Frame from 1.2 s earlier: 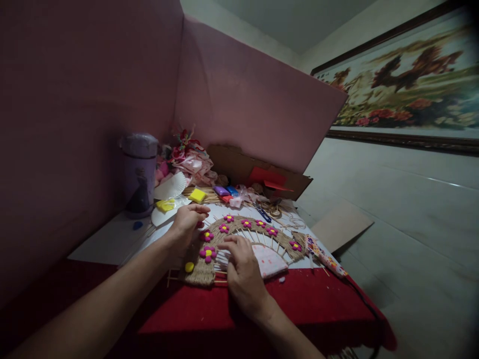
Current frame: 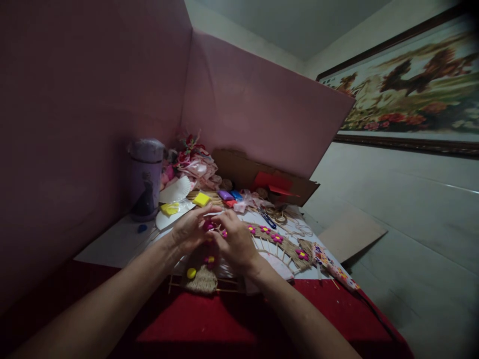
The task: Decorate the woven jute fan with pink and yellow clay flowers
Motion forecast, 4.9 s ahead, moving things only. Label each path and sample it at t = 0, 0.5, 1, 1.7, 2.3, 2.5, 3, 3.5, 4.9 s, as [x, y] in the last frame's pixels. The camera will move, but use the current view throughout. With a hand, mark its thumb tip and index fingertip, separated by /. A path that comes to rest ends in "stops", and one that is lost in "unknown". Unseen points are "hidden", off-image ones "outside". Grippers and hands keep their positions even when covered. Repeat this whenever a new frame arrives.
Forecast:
magenta clay lump: [207, 225] hidden hidden [224, 228] [214, 218] [218, 221] stops
left hand: [217, 206]/[222, 209] [232, 219]/[228, 225] [228, 220]/[224, 221] [225, 222]/[223, 219] [221, 214]/[218, 213] [223, 216]/[221, 219] [222, 220]/[223, 218] [223, 223]/[225, 213] [228, 222]/[224, 221]
right hand: [213, 231]/[210, 225] [226, 226]/[223, 226] [225, 224]/[223, 225] [226, 224]/[224, 225] [229, 224]/[226, 226] [230, 222]/[226, 215] [231, 219]/[226, 220] [233, 215]/[230, 218] [227, 222]/[226, 222]

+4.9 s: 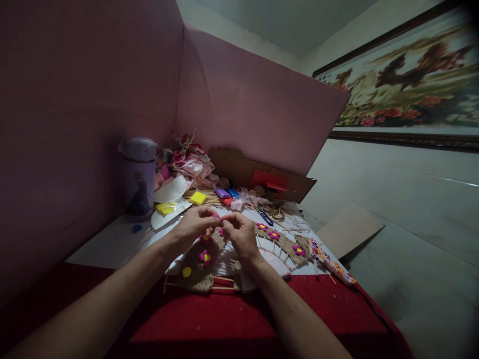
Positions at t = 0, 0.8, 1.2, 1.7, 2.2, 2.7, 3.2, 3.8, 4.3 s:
magenta clay lump: [216, 217] [220, 216] [216, 215] [207, 214] [199, 214] [200, 226] [213, 223] [205, 228] hidden
left hand: [222, 220]/[218, 219] [220, 214]/[221, 211] [218, 210]/[218, 210] [205, 207]/[202, 208] [207, 204]/[204, 205] [214, 212]/[215, 211] [218, 213]/[221, 221] [221, 216]/[217, 223] [221, 211]/[217, 217]
right hand: [222, 220]/[221, 221] [227, 214]/[224, 213] [217, 220]/[219, 224] [226, 214]/[224, 214] [231, 211]/[225, 216] [225, 215]/[223, 218] [224, 218]/[222, 206] stops

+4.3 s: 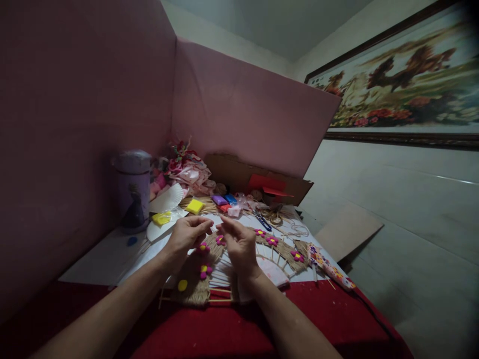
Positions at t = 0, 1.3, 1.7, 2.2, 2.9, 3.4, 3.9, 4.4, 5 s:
left hand: [217, 221]/[213, 227] [211, 222]/[213, 222] [210, 221]/[214, 219] [210, 220]/[215, 223] [217, 225]/[211, 232] [216, 224]/[214, 234] [218, 228]/[213, 238] [219, 229]/[213, 241] [207, 220]/[211, 219]
right hand: [222, 228]/[221, 216] [221, 228]/[223, 218] [220, 230]/[224, 220] [220, 228]/[225, 223] [216, 229]/[216, 228] [218, 232]/[214, 233] [218, 234]/[213, 233] [219, 236]/[216, 237] [213, 235]/[210, 235]

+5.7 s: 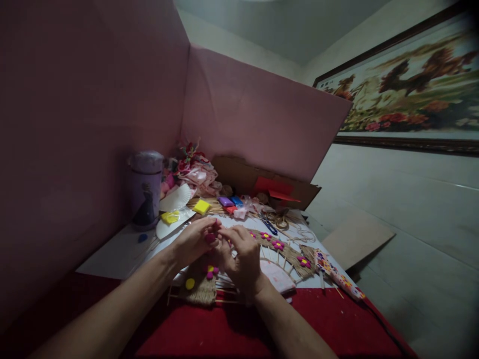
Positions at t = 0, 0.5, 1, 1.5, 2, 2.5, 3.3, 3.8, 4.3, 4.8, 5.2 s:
magenta clay lump: [210, 237] [205, 236] [201, 234] hidden hidden hidden hidden hidden [167, 289] [168, 290] hidden
small magenta clay petal: [217, 225] hidden hidden hidden [182, 277] [184, 282] stops
left hand: [218, 220]/[221, 224] [220, 222]/[224, 221] [217, 221]/[212, 224] [198, 222]/[195, 223] [190, 276]/[185, 276] [189, 284]/[187, 286] [187, 281]/[183, 291] [170, 290]/[185, 287] [173, 294]/[188, 280] [171, 297]/[190, 281] [172, 291]/[187, 281]
right hand: [221, 244]/[214, 236] [232, 224]/[225, 219] [225, 239]/[216, 234] [223, 255]/[212, 246] [206, 297]/[214, 292] [199, 315]/[211, 296] stops

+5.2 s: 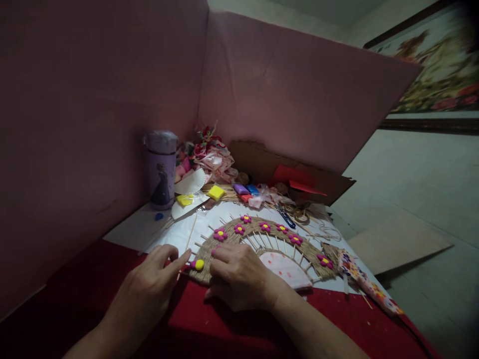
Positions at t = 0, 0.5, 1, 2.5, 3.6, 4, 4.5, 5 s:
magenta clay lump: hidden hidden hidden [178, 266] [237, 230] [234, 229] [231, 227] [229, 230]
left hand: [181, 268]/[196, 262] [192, 260]/[195, 271] unknown
right hand: [203, 297]/[217, 278] [203, 297]/[216, 277] [203, 298]/[216, 278] [203, 292]/[218, 277] [232, 234]/[231, 227] [233, 234]/[228, 232] [233, 233]/[231, 224] [232, 235]/[229, 234]

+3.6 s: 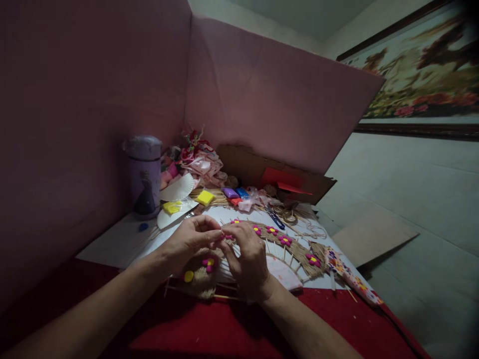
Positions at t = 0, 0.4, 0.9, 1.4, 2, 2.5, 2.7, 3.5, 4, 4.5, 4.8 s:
magenta clay lump: [227, 237] [224, 236] [221, 235] [219, 238] [212, 230] [212, 234] [212, 235] [213, 241] [211, 234] [201, 248] [209, 236]
left hand: [222, 233]/[220, 231] [222, 237]/[219, 232] [219, 233]/[218, 228] [220, 238]/[220, 235] [213, 225]/[213, 225] [223, 233]/[225, 231] [224, 234]/[221, 239] [216, 226]/[213, 239] [215, 225]/[218, 234] [218, 228]/[218, 240] [217, 237]/[220, 230]
right hand: [222, 242]/[220, 235] [223, 242]/[217, 241] [223, 241]/[221, 232] [222, 243]/[219, 242] [227, 234]/[225, 231] [224, 238]/[224, 238] [224, 240]/[223, 237] [226, 239]/[220, 235] [231, 236]/[224, 235] [218, 244]/[214, 238] [225, 236]/[222, 235]

